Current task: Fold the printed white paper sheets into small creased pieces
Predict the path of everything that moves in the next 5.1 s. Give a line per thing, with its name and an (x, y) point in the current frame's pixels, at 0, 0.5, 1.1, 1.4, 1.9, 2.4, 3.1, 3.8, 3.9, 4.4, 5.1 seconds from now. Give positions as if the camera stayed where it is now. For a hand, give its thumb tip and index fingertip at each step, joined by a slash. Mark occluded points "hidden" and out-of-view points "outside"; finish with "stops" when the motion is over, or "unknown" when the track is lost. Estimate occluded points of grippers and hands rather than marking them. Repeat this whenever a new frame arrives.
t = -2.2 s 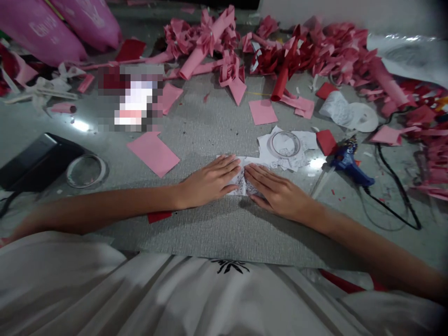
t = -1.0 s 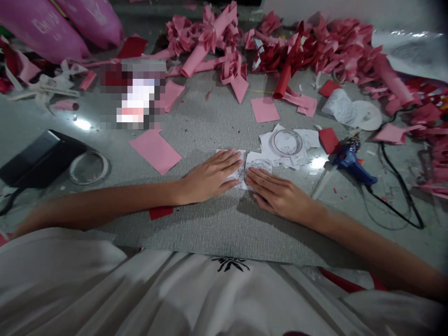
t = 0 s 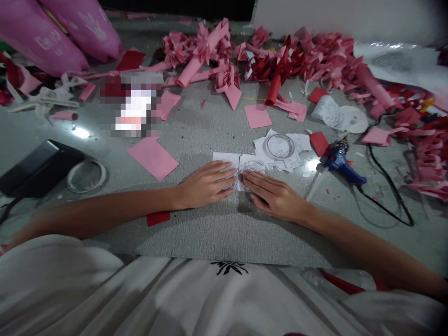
printed white paper sheet: (248, 172) (250, 172) (251, 176) (254, 185) (253, 205) (252, 208) (254, 210) (253, 187) (250, 197) (243, 206) (232, 204)
plain white paper piece: (225, 167) (221, 164) (210, 160) (206, 158) (234, 167) stops
left hand: (233, 191)/(238, 181) (235, 191)/(234, 176) (224, 179)/(228, 169) (224, 180)/(239, 173) (241, 192)/(242, 183) (246, 188)/(243, 191) (249, 190)/(233, 198) (245, 183)/(243, 168) (245, 185)/(246, 165) (245, 188)/(249, 165) (250, 189)/(242, 190)
right hand: (253, 196)/(239, 181) (254, 195)/(240, 181) (253, 196)/(245, 183) (253, 194)/(249, 186) (248, 188)/(251, 184) (248, 190)/(248, 192) (250, 194)/(250, 196) (262, 180)/(261, 194) (275, 169)/(254, 187) (255, 187)/(243, 178) (245, 186)/(245, 188)

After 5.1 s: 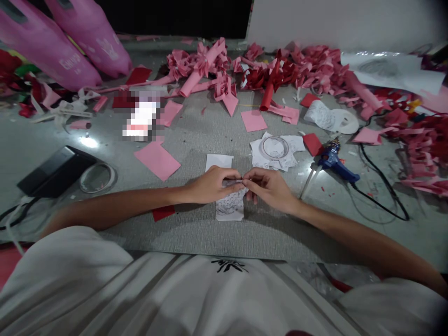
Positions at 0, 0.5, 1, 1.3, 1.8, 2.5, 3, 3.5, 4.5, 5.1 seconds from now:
left hand: (246, 186)/(240, 188) (244, 189)/(238, 197) (245, 187)/(234, 189) (244, 189)/(235, 194) (245, 189)/(229, 193) (244, 186)/(232, 193) (244, 183)/(226, 184) (243, 181)/(225, 186) (241, 187)/(224, 191) (243, 182)/(227, 188)
right hand: (241, 183)/(242, 186) (240, 187)/(243, 189) (243, 179)/(241, 179) (241, 185)/(243, 184) (242, 182)/(244, 186) (240, 186)/(247, 191) (249, 171)/(254, 182) (250, 176)/(245, 173) (246, 187)/(246, 189) (244, 180)/(241, 181)

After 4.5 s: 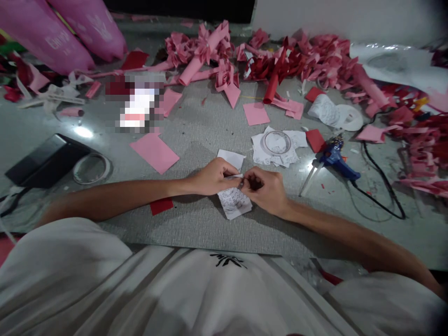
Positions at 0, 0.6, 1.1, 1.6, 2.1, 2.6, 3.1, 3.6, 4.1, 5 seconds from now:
printed white paper sheet: (234, 199) (236, 194) (235, 195) (233, 197) (237, 189) (237, 188) (233, 191) (232, 189) (233, 189) (245, 165)
left hand: (241, 182)/(224, 186) (243, 177)/(227, 183) (243, 178)/(225, 182) (242, 182)/(224, 184) (243, 172)/(227, 178) (246, 176)/(228, 177) (246, 181)/(236, 183) (245, 180)/(235, 181) (243, 179)/(234, 181) (239, 161)/(238, 169)
right hand: (246, 182)/(246, 184) (245, 175)/(241, 176) (245, 177)/(243, 179) (251, 173)/(249, 175) (247, 176)/(248, 180) (246, 177)/(247, 180) (248, 175)/(247, 178) (246, 178)/(244, 178) (245, 178)/(244, 179) (261, 156)/(263, 146)

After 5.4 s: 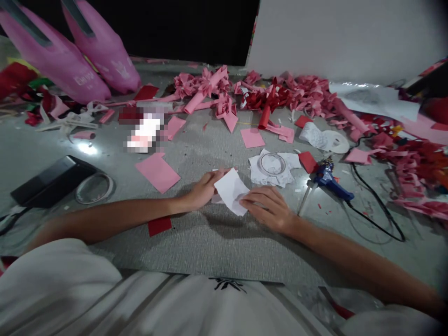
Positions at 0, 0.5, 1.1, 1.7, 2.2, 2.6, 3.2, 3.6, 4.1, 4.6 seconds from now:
printed white paper sheet: (232, 191) (242, 193) (240, 192) (240, 191) (239, 192) (237, 193) (239, 192) stops
left hand: (229, 170)/(239, 175) (243, 195)/(248, 187) (237, 184)/(242, 188) (238, 183)/(238, 192) (236, 185)/(239, 187) (232, 186)/(235, 185) (233, 205)/(235, 198) (230, 206)/(234, 198) (228, 211)/(231, 197) (231, 214)/(236, 204)
right hand: (249, 207)/(240, 204) (245, 197)/(246, 184) (248, 186)/(247, 191) (247, 187)/(248, 192) (247, 189)/(248, 193) (246, 190)/(244, 188) (246, 190)/(246, 190) (245, 208)/(241, 207) (252, 206)/(252, 210) (250, 209)/(246, 208)

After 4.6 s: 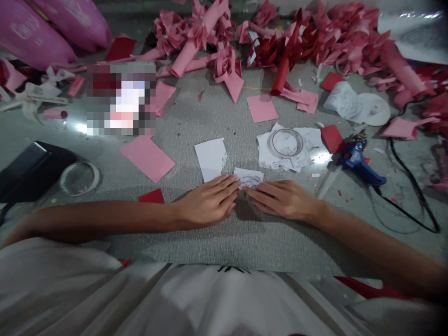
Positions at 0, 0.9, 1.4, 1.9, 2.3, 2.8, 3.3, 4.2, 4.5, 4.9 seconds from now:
printed white paper sheet: (249, 179) (248, 180) (245, 184) (240, 191) (244, 177) (251, 173) (243, 173) stops
left hand: (235, 203)/(241, 192) (233, 199)/(240, 191) (240, 185)/(243, 172) (241, 180)/(245, 179) (233, 167)/(237, 176) (236, 183)/(246, 173) (233, 178)/(242, 170) (235, 181)/(244, 167) stops
right hand: (258, 198)/(252, 196) (256, 201)/(250, 196) (258, 199)/(261, 201) (265, 190)/(256, 183) (250, 204)/(256, 168) (262, 174)/(258, 168) (256, 189)/(243, 168) stops

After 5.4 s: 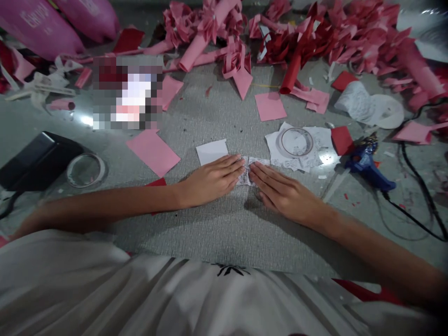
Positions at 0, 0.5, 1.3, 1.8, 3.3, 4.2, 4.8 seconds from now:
printed white paper sheet: (249, 172) (250, 171) (259, 174) (262, 183) (287, 125) (305, 147) (305, 147)
thin clear tape ring: (295, 142) (295, 142) (295, 142) (293, 142) (313, 140) (295, 139) (302, 143)
left hand: (237, 180)/(247, 169) (239, 188)/(246, 177) (241, 182)/(256, 168) (253, 178)/(258, 179) (269, 116)/(271, 114) (274, 133)/(290, 120) (233, 178)/(245, 171)
right hand: (262, 193)/(246, 173) (262, 194)/(247, 175) (271, 179)/(256, 165) (296, 158)/(290, 153) (299, 157)/(291, 151) (297, 162)/(285, 148) (400, 95)/(390, 80)

